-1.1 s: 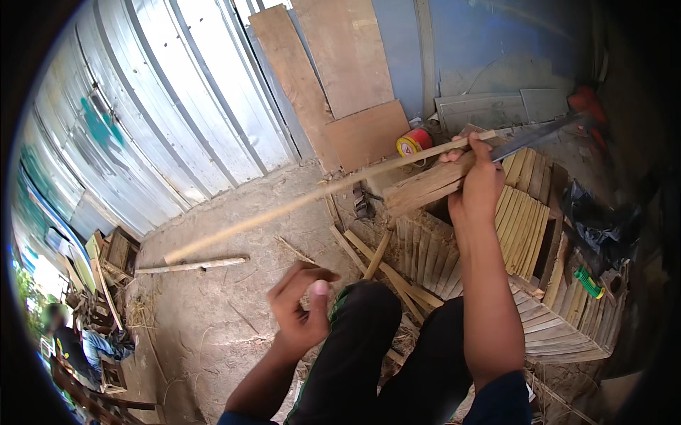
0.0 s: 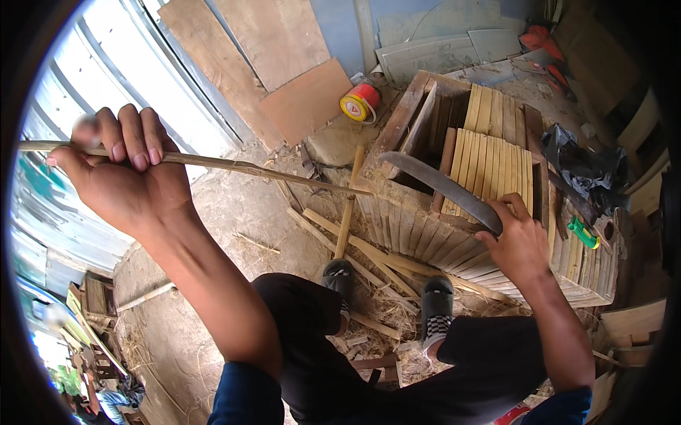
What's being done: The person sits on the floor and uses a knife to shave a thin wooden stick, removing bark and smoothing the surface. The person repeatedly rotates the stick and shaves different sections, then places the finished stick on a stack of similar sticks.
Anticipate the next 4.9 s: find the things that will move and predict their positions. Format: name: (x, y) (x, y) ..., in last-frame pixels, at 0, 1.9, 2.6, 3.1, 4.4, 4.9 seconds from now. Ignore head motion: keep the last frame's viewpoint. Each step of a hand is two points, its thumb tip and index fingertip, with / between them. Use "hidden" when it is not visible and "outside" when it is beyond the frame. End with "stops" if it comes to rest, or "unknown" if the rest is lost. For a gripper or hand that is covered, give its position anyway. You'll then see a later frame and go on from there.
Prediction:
long thin wooden stick: (218, 164) (246, 140) (266, 121) (264, 123) (254, 132) (255, 124)
large knife with wooden handle: (468, 202) (346, 258) (356, 251) (362, 258) (361, 251) (352, 240)
left hand: (50, 161)/(91, 132) (92, 129)/(157, 140) (93, 107)/(170, 111) (99, 94)/(164, 102) (111, 156)/(172, 143) (111, 141)/(175, 144)
right hand: (485, 238)/(494, 207) (351, 301)/(349, 273) (353, 286)/(347, 261) (366, 277)/(355, 295) (372, 303)/(374, 261) (372, 290)/(372, 245)

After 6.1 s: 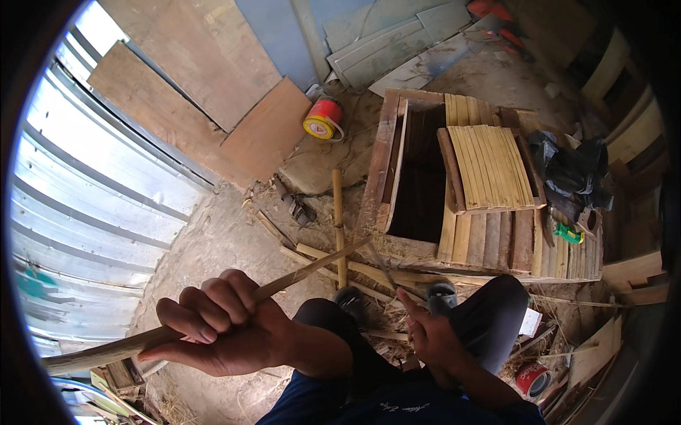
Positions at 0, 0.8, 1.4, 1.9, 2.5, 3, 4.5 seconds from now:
long thin wooden stick: (270, 288) (290, 296) (292, 292) (289, 292) (286, 292) (298, 292) (273, 273)
large knife with wooden handle: (394, 287) (384, 299) (399, 281) (374, 307) (382, 299) (386, 284) (394, 275)
left hand: (141, 358)/(201, 338) (158, 394)/(223, 369) (159, 393)/(221, 361) (154, 386)/(218, 356) (149, 374)/(214, 354) (159, 388)/(226, 360) (147, 350)/(197, 323)

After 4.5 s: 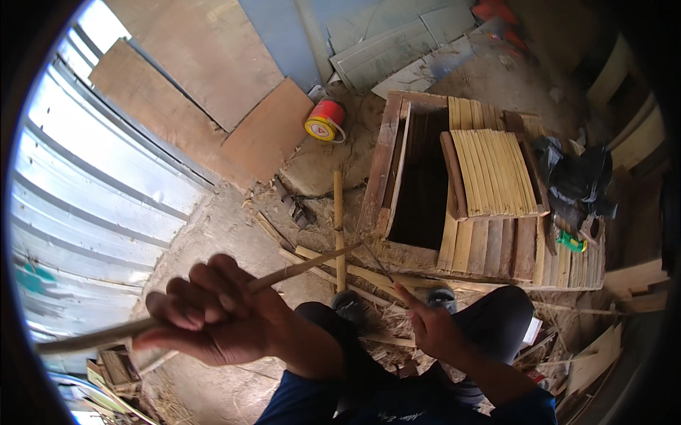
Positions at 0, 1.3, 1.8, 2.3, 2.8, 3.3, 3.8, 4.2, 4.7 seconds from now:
long thin wooden stick: (266, 280) (271, 278) (272, 282) (277, 291) (258, 284) (217, 265) (246, 293) (242, 308) (243, 316)
large knife with wooden handle: (393, 282) (375, 311) (377, 305) (395, 282) (395, 266) (526, 216) (469, 211) (473, 227) (482, 224)
left hand: (138, 355)/(187, 331) (111, 354)/(179, 325) (115, 357)/(186, 341) (127, 373)/(198, 355) (122, 340)/(177, 326) (144, 300)/(166, 292) (160, 302)/(179, 301) (155, 319)/(170, 320) (153, 330)/(169, 336)
right hand: (412, 321)/(398, 285) (403, 327)/(385, 292) (408, 329)/(391, 296) (416, 317)/(394, 280) (416, 296)/(400, 265) (500, 239)/(495, 213) (446, 219)/(441, 214) (447, 232)/(442, 220) (448, 236)/(447, 210)

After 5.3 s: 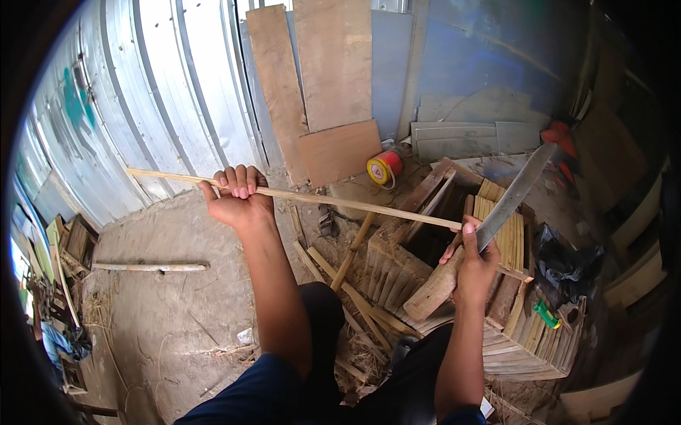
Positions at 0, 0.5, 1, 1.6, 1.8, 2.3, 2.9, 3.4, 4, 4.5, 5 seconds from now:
long thin wooden stick: (296, 195) (292, 195) (291, 192) (387, 251) (367, 274) (332, 214) (309, 259) (295, 299) (290, 309) (288, 335) (294, 341)
large knife with wooden handle: (484, 234) (483, 234) (483, 234) (489, 237) (481, 231) (477, 231) (484, 245) (430, 291) (327, 382) (315, 389) (324, 383)
left hand: (198, 184)/(220, 187) (197, 180)/(222, 184) (202, 177)/(224, 178) (369, 183)/(370, 162) (425, 256)/(429, 237) (342, 154)/(348, 160) (262, 208)/(281, 223) (227, 257)/(265, 274) (215, 273)/(249, 293) (200, 300)/(238, 323) (195, 323)/(241, 344)
right hand: (469, 224)/(463, 219) (462, 227)/(459, 229) (462, 226)/(460, 226) (473, 226)/(468, 228) (460, 225)/(456, 227) (464, 220)/(453, 220) (468, 234)/(458, 234) (425, 291)/(408, 285) (344, 409)/(335, 392) (335, 419)/(326, 393) (339, 419)/(329, 389)

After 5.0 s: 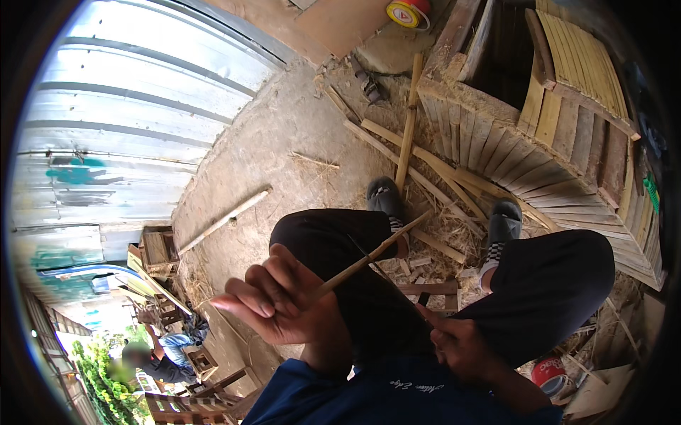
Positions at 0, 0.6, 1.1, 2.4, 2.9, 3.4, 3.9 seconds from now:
long thin wooden stick: (338, 278) (345, 270) (350, 271) (352, 270) (359, 262) (370, 264) (365, 266)
large knife with wooden handle: (406, 301) (403, 305) (411, 300) (406, 283) (407, 263) (410, 259) (438, 251)
left hand: (208, 307)/(263, 314) (209, 312)/(270, 319) (214, 310)/(274, 316) (211, 313)/(270, 316) (214, 311)/(280, 316) (223, 316)/(292, 318) (221, 319)/(291, 322)
right hand: (427, 345)/(412, 310) (427, 348)/(410, 312) (433, 336)/(416, 305) (414, 310)/(404, 283) (417, 292)/(408, 269) (416, 285)/(412, 258) (437, 268)/(437, 255)

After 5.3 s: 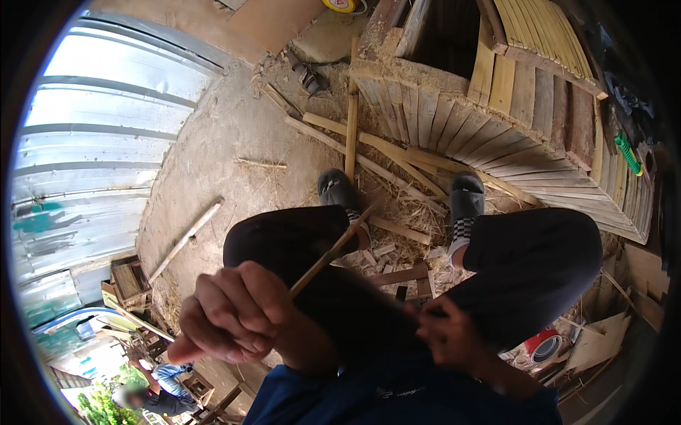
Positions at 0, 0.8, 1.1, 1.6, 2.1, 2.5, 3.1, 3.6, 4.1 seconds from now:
long thin wooden stick: (311, 273) (300, 271) (304, 274) (312, 276) (283, 222) (274, 201) (269, 196) (265, 188) (258, 201)
large knife with wooden handle: (397, 305) (427, 290) (384, 308) (382, 313) (408, 291) (368, 267) (396, 243) (390, 239) (383, 250)
left hand: (164, 359)/(239, 360) (190, 378)/(233, 329) (188, 365)/(243, 332) (193, 368)/(250, 340) (132, 261)/(195, 257) (124, 200)/(181, 207) (126, 194)/(175, 203) (126, 177)/(174, 197) (126, 192)/(175, 220)
right hand: (420, 331)/(408, 309) (430, 318)/(426, 297) (414, 340)/(402, 317) (414, 325)/(405, 310) (408, 299)/(402, 285) (395, 300)/(386, 278) (394, 253)/(393, 247) (389, 244)/(387, 236) (393, 263)/(384, 252)

